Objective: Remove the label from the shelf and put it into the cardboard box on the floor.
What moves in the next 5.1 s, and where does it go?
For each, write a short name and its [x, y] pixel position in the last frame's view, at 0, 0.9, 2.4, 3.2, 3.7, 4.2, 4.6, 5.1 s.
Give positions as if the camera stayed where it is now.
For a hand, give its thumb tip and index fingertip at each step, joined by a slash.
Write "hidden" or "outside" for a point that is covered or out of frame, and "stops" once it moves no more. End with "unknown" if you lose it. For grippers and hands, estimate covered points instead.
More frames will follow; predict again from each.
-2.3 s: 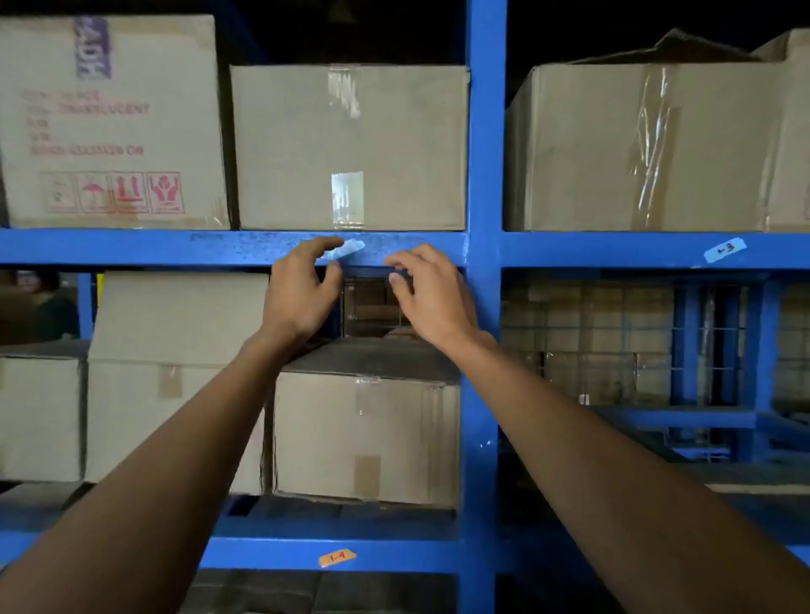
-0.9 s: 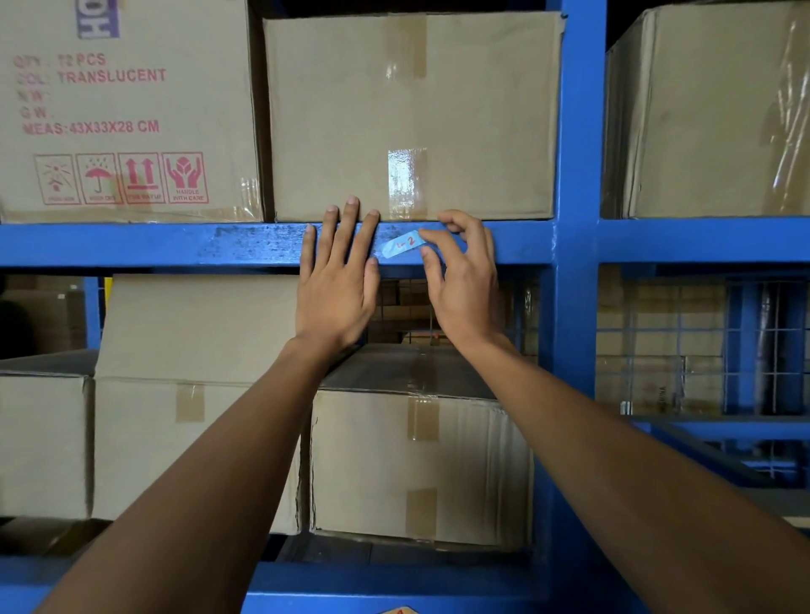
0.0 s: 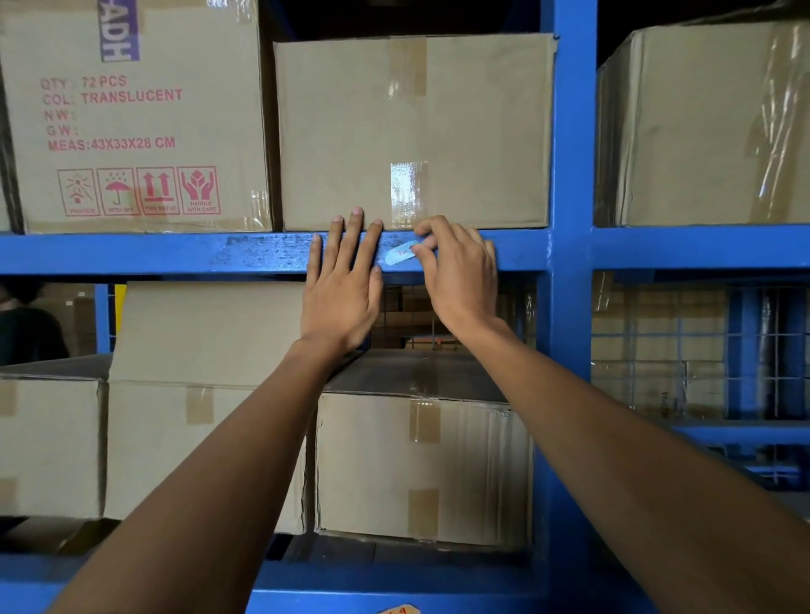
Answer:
light blue label marked 1-2: [401, 253] [626, 424] outside outside outside outside outside outside
left hand: [373, 267]/[370, 221] [580, 442]/[588, 389] outside outside unknown
right hand: [416, 246]/[421, 235] [656, 436]/[659, 436] outside outside unknown

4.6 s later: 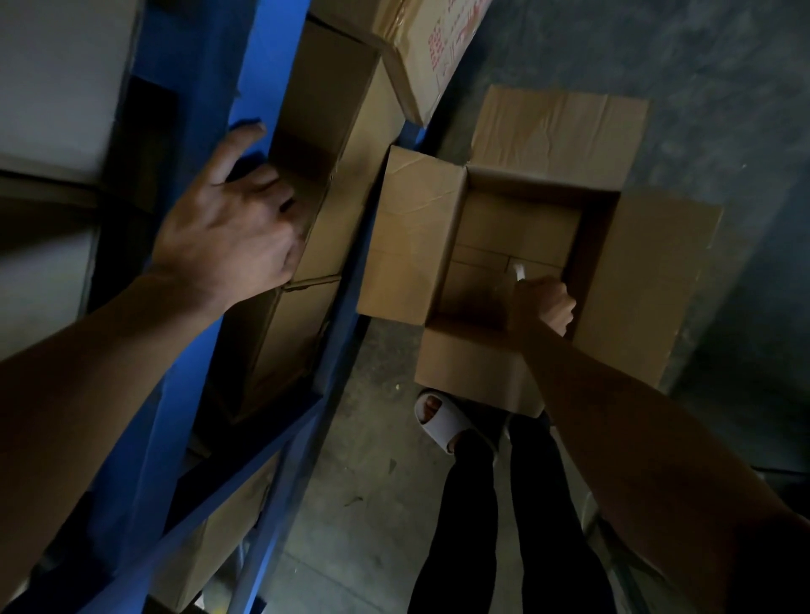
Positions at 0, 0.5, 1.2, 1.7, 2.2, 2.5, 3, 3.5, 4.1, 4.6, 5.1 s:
light blue label marked 1-2: [519, 271] [499, 235] stops
right hand: [524, 273]/[531, 291] [517, 270]/[511, 271] unknown

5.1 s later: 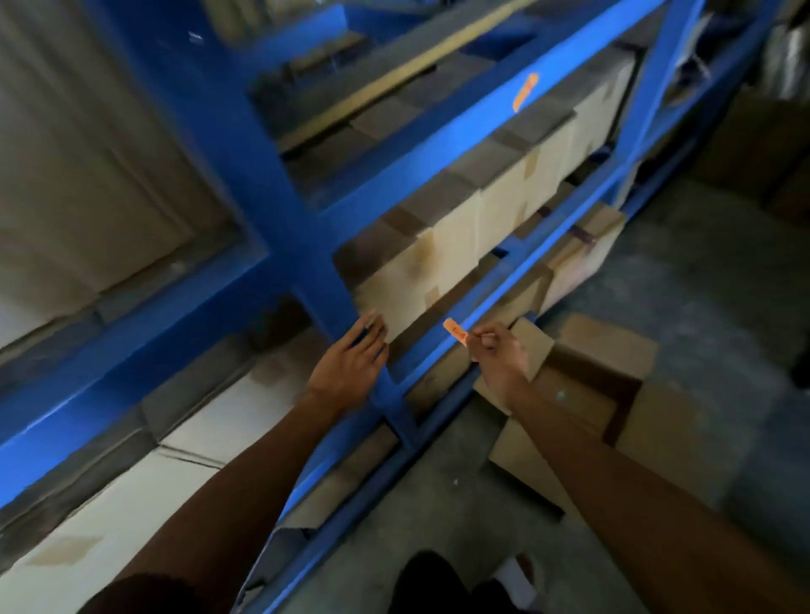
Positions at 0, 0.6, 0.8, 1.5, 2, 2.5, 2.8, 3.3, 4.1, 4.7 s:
orange label: [456, 330] [546, 390] [566, 387] [568, 395] [558, 389] stops
left hand: [376, 365]/[383, 335] [450, 353]/[452, 351] [486, 325]/[481, 321] [538, 287]/[519, 287] [536, 287]/[517, 286] [541, 284]/[525, 288] [574, 242]/[582, 242] [618, 94]/[623, 97] unknown
right hand: [468, 336]/[472, 337] [562, 370]/[562, 375] [583, 367]/[580, 373] [587, 370]/[590, 381] [597, 381]/[596, 391] [577, 316]/[576, 317] [616, 248]/[611, 246] [671, 81]/[660, 82] unknown

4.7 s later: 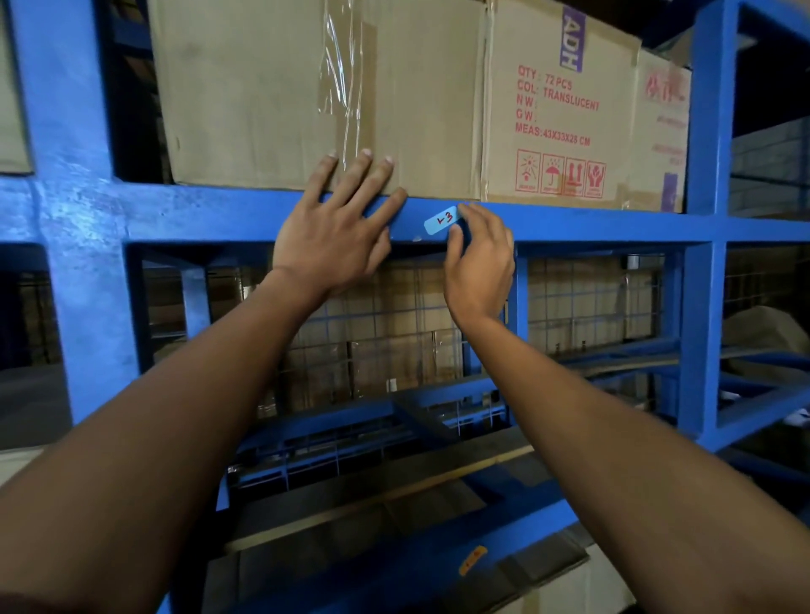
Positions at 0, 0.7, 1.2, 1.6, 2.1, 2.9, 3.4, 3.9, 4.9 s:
light blue label marked 1-3: [440, 220] [435, 236] [373, 406] outside outside outside outside outside outside
left hand: [384, 225]/[391, 182] [340, 272]/[370, 215] [166, 501]/[192, 442] outside outside outside outside outside outside
right hand: [458, 225]/[464, 207] [464, 231]/[457, 239] [393, 399]/[394, 405] outside outside outside outside outside outside

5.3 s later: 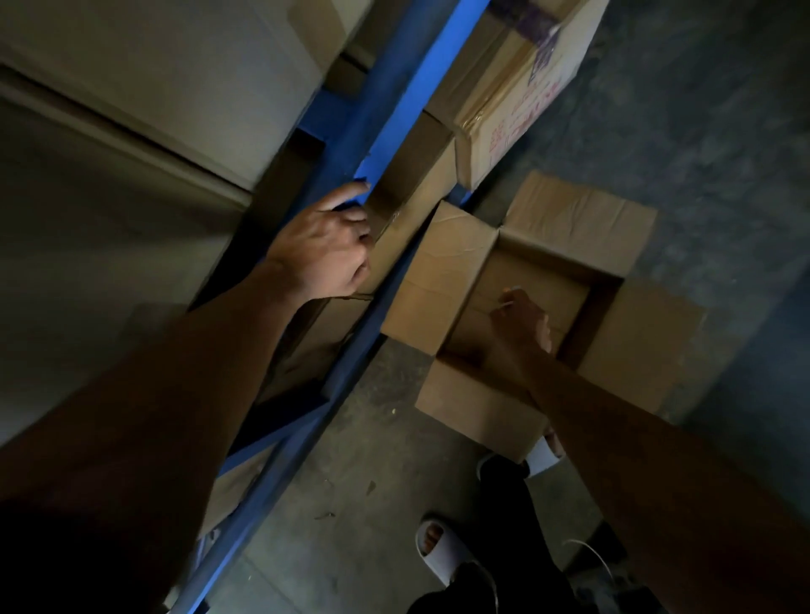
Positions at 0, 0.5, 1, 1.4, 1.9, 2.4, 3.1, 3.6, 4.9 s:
orange label: hidden hidden hidden hidden hidden hidden outside [221, 448] [506, 333]
left hand: [361, 254]/[344, 253] [310, 275]/[333, 254] unknown
right hand: [504, 308]/[499, 298] [464, 281]/[448, 258] unknown

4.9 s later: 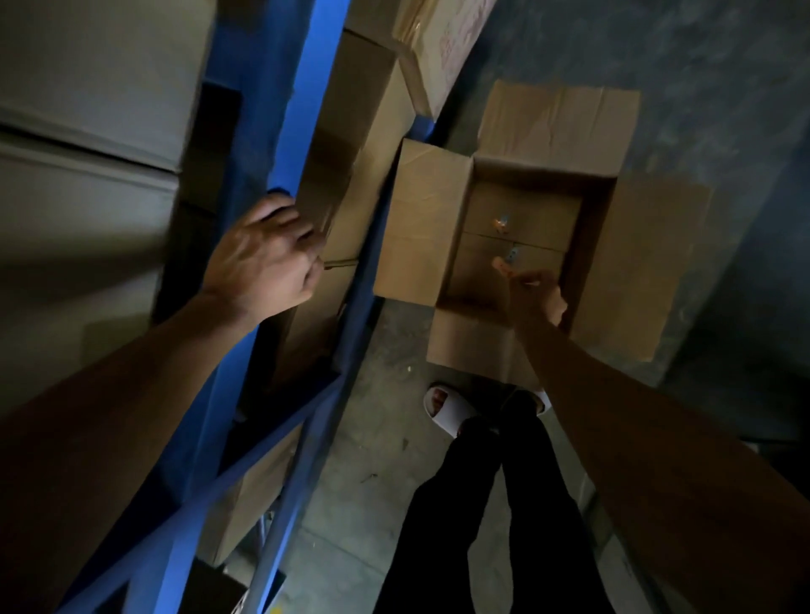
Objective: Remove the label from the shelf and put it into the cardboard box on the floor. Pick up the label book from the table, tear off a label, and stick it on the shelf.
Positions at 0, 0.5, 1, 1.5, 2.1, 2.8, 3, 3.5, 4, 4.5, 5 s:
orange label: [501, 266] [503, 264] [505, 262] [516, 328] outside hidden hidden hidden hidden hidden hidden
left hand: [307, 242]/[300, 250] [309, 242]/[297, 249] [310, 245]/[298, 248] [325, 265]/[329, 271] [585, 413]/[671, 442] unknown

